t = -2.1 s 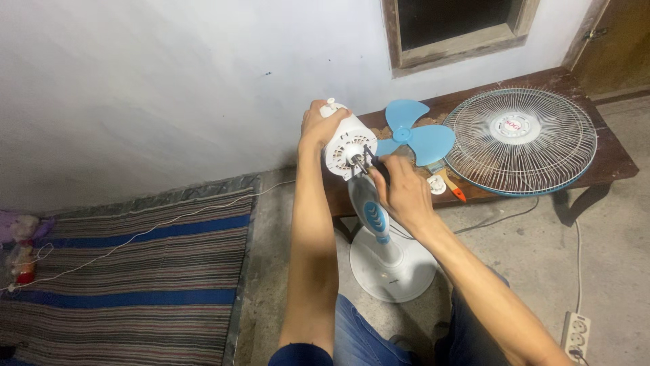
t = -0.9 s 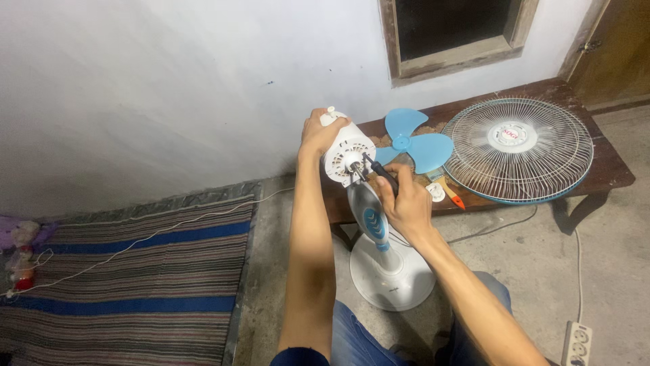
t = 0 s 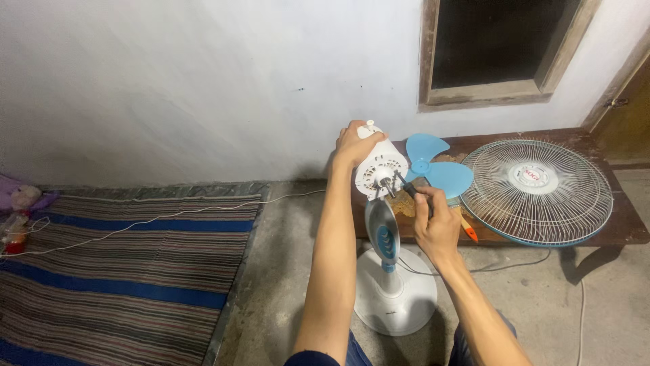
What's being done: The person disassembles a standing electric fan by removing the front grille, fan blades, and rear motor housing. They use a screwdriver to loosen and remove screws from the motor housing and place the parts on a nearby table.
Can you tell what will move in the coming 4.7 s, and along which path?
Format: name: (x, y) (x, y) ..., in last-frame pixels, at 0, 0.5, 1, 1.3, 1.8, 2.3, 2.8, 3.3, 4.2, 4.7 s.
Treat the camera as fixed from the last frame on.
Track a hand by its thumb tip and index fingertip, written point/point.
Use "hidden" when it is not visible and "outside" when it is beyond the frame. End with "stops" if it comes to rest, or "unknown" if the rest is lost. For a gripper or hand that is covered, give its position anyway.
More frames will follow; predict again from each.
black-handled screwdriver: (408, 187) (410, 188) (411, 189) (412, 189) (412, 189) (410, 188) (409, 183) (410, 186) (417, 204) (415, 210)
right hand: (416, 197)/(421, 190) (413, 197)/(422, 191) (416, 197)/(424, 189) (415, 197)/(423, 189) (416, 198)/(423, 189) (416, 193)/(418, 192) (412, 180)/(412, 189) (401, 181)/(404, 190) (397, 174)/(396, 184) (402, 174)/(397, 185)

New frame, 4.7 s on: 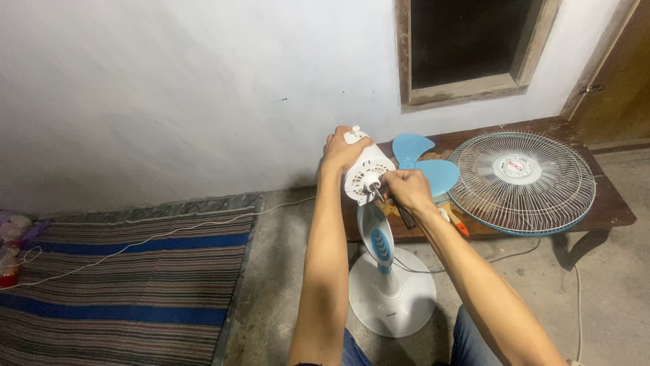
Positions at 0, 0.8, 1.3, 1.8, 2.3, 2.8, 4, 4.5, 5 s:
black-handled screwdriver: (401, 209) (406, 209) (406, 212) (406, 218) (437, 235) (458, 260) hidden (446, 238) (465, 261)
left hand: (372, 142)/(349, 131) (372, 143)/(350, 130) (372, 143)/(350, 129) (373, 143)/(351, 131) (372, 142)/(349, 129) (365, 140)/(347, 128) (364, 147)/(350, 135) (362, 144)/(344, 129) (358, 149)/(336, 133)
right hand: (386, 176)/(382, 187) (391, 177)/(385, 189) (386, 176)/(383, 187) (388, 177)/(385, 188) (421, 191)/(413, 198) (441, 226)/(439, 232) (424, 234)/(430, 240) (443, 233)/(446, 237) (457, 259)/(464, 261)

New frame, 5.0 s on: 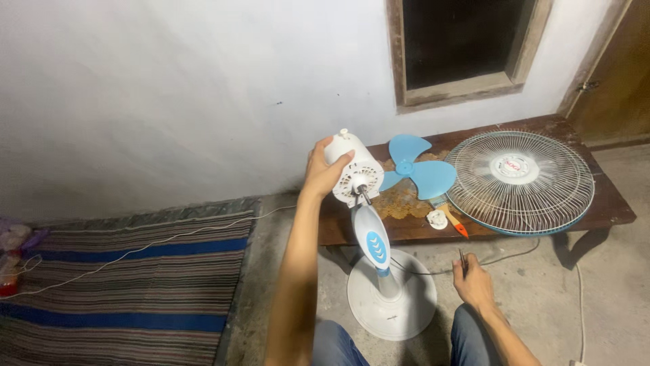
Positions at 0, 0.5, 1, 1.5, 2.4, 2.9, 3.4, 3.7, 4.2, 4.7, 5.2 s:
black-handled screwdriver: (463, 263) (414, 230) (383, 217) (374, 211) (377, 209) (372, 207) (374, 206) (370, 203) (371, 207) (371, 205) (378, 209)
right hand: (455, 262)/(462, 263) (411, 236)/(411, 225) (380, 219)/(391, 224) (372, 213)/(384, 219) (383, 203)/(367, 209) (368, 211)/(379, 207) (370, 212)/(384, 213) (372, 210)/(385, 215) (367, 214)/(381, 215) (368, 213)/(381, 215) (388, 209)/(377, 223)

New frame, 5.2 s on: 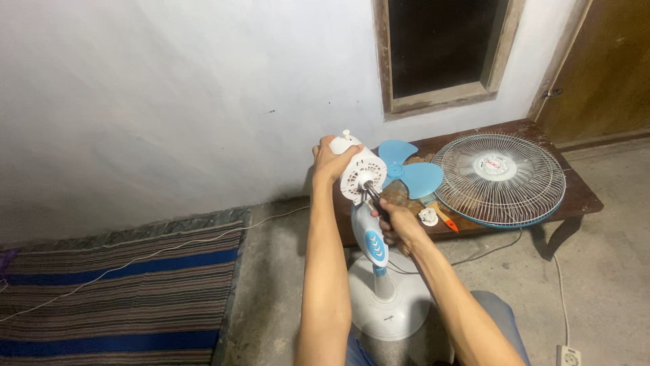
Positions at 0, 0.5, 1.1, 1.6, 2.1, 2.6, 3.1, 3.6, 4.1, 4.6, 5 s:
right hand: (386, 202)/(376, 215) (382, 202)/(392, 205) (390, 198)/(393, 197) (389, 205)/(392, 207) (380, 215)/(388, 214) (379, 215)/(387, 207) (381, 211)/(387, 209) (380, 220)/(383, 212) (381, 209)/(383, 204) (376, 210)/(388, 207) (373, 205)/(379, 205)

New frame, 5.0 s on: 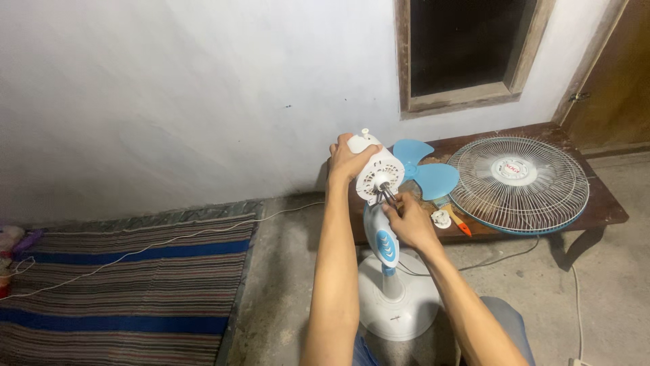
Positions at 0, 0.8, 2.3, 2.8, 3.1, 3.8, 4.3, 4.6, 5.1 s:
black-handled screwdriver: (392, 203) (397, 218) (397, 216) (449, 232) (477, 268) (411, 214) (401, 204) stops
left hand: (379, 150)/(348, 136) (380, 150)/(348, 135) (381, 150)/(350, 135) (381, 151)/(350, 136) (378, 150)/(348, 137) (355, 152)/(332, 153) (343, 182)/(361, 187) (345, 182)/(381, 186) (344, 181)/(381, 187)
right hand: (387, 204)/(393, 205) (394, 193)/(380, 202) (391, 194)/(380, 202) (445, 232)/(443, 229) (473, 271)/(470, 272) (411, 219)/(420, 218) (401, 211)/(410, 210) stops

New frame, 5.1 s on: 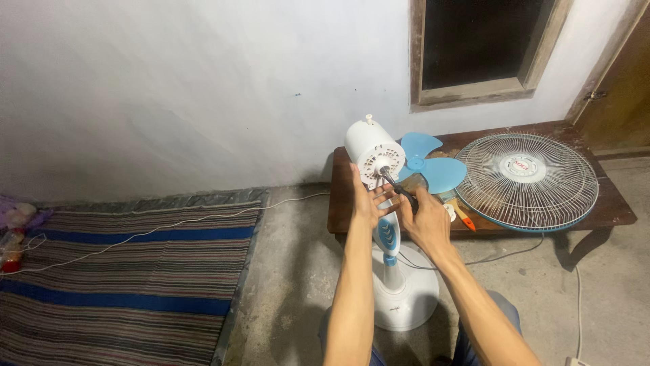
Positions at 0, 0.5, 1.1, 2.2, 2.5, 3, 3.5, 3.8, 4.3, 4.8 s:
left hand: (348, 170)/(385, 178) (347, 169)/(383, 175) (348, 169)/(383, 173) (350, 169)/(384, 174) (349, 169)/(383, 175) (345, 173)/(377, 171) stops

